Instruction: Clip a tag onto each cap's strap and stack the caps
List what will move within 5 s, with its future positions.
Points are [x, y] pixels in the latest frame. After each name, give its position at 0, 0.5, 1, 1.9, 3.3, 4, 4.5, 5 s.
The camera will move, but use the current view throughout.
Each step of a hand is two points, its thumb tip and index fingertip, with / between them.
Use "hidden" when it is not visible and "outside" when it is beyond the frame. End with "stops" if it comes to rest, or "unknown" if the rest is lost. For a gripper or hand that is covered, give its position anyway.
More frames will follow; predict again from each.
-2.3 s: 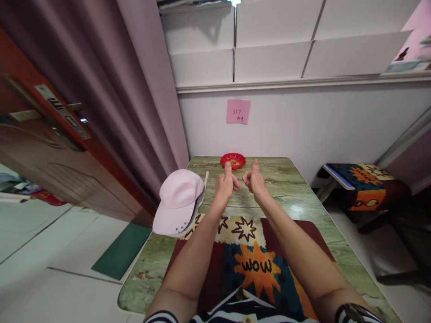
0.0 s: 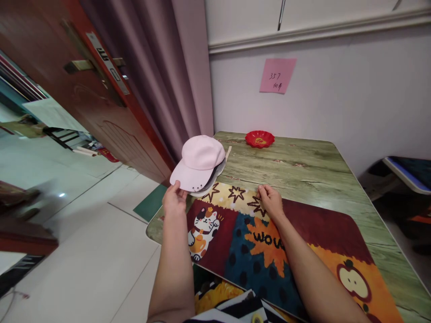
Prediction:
pink baseball cap: [199, 160] [251, 153] [271, 165] [263, 186] [271, 190] [276, 195] stops
left hand: [180, 182]/[177, 182] [221, 177]/[218, 176] [240, 168]/[243, 166] [242, 180]/[235, 168] [264, 177]/[264, 172] [272, 179]/[271, 174] [267, 177]/[266, 173] [270, 178]/[265, 170]
right hand: [260, 186]/[259, 195] [284, 179]/[268, 178] unknown

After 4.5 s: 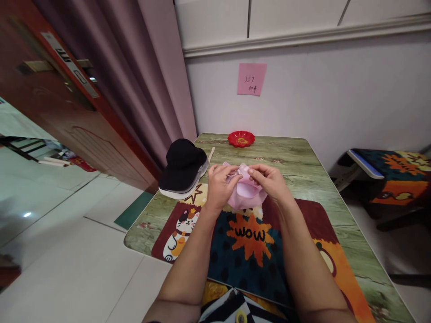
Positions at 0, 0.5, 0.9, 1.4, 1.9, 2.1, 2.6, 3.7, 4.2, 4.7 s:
right hand: [249, 171]/[247, 172] [249, 167]/[254, 178] [247, 169]/[255, 181] [246, 173]/[251, 182] [245, 176]/[248, 180] [246, 176]/[248, 180] [245, 176]/[246, 179] [243, 178]/[245, 182] [242, 174]/[245, 180] [242, 174]/[245, 180]

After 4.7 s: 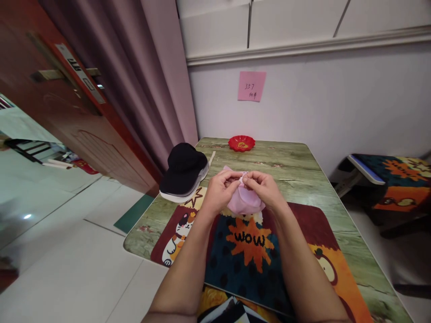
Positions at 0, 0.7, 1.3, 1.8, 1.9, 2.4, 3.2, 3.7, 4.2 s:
left hand: [241, 182]/[244, 177] [245, 186]/[245, 179] [244, 186]/[240, 179] [240, 178]/[234, 180] [241, 179]/[235, 181] [238, 182]/[234, 186] [245, 190]/[237, 182] [248, 191]/[244, 180] [247, 187]/[245, 182]
right hand: [242, 178]/[244, 184] [243, 180]/[247, 186] [240, 181]/[242, 185] [239, 183]/[238, 177] [237, 184]/[237, 177] [236, 187]/[236, 183] [242, 181]/[244, 184] [246, 175]/[249, 184] [244, 177]/[245, 178]

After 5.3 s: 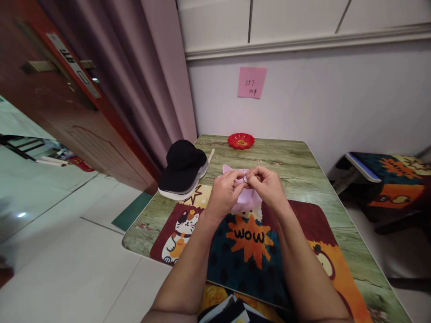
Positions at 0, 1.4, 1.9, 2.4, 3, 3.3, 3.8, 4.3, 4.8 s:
left hand: [244, 183]/[247, 179] [249, 184]/[247, 180] [246, 185]/[238, 178] [243, 184]/[234, 176] [245, 188]/[236, 178] [241, 186]/[235, 176] [238, 186]/[233, 175] [236, 187]/[232, 179] [236, 191]/[236, 181]
right hand: [247, 178]/[250, 181] [245, 182]/[250, 184] [243, 183]/[247, 188] [241, 182]/[245, 186] [241, 183]/[245, 187] [238, 189]/[235, 179] [241, 188]/[237, 183] stops

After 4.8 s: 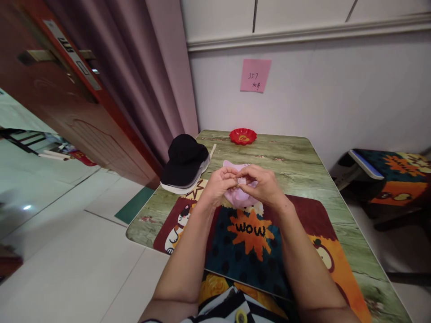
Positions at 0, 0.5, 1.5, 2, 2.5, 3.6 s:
pink baseball cap: [240, 191] [240, 189] [244, 188] [244, 185] [257, 175] hidden
left hand: [238, 185]/[238, 175] [232, 179]/[229, 171] [238, 176]/[238, 176] [221, 184]/[225, 169] [222, 167]/[220, 164] [229, 172]/[233, 172]
right hand: [240, 183]/[238, 180] [246, 182]/[243, 176] [250, 176]/[248, 180] [269, 186]/[260, 177] [290, 156]/[288, 157] unknown

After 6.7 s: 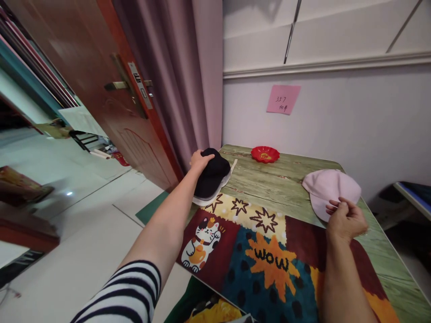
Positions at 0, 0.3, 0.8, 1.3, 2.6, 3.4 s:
black baseball cap: hidden [212, 168] [274, 194] [284, 211] [272, 206] [275, 208]
right hand: [341, 203]/[338, 198] [339, 195]/[337, 191] [294, 181]/[289, 175] [306, 187]/[303, 173] [276, 193]/[278, 199] [300, 182]/[294, 176]

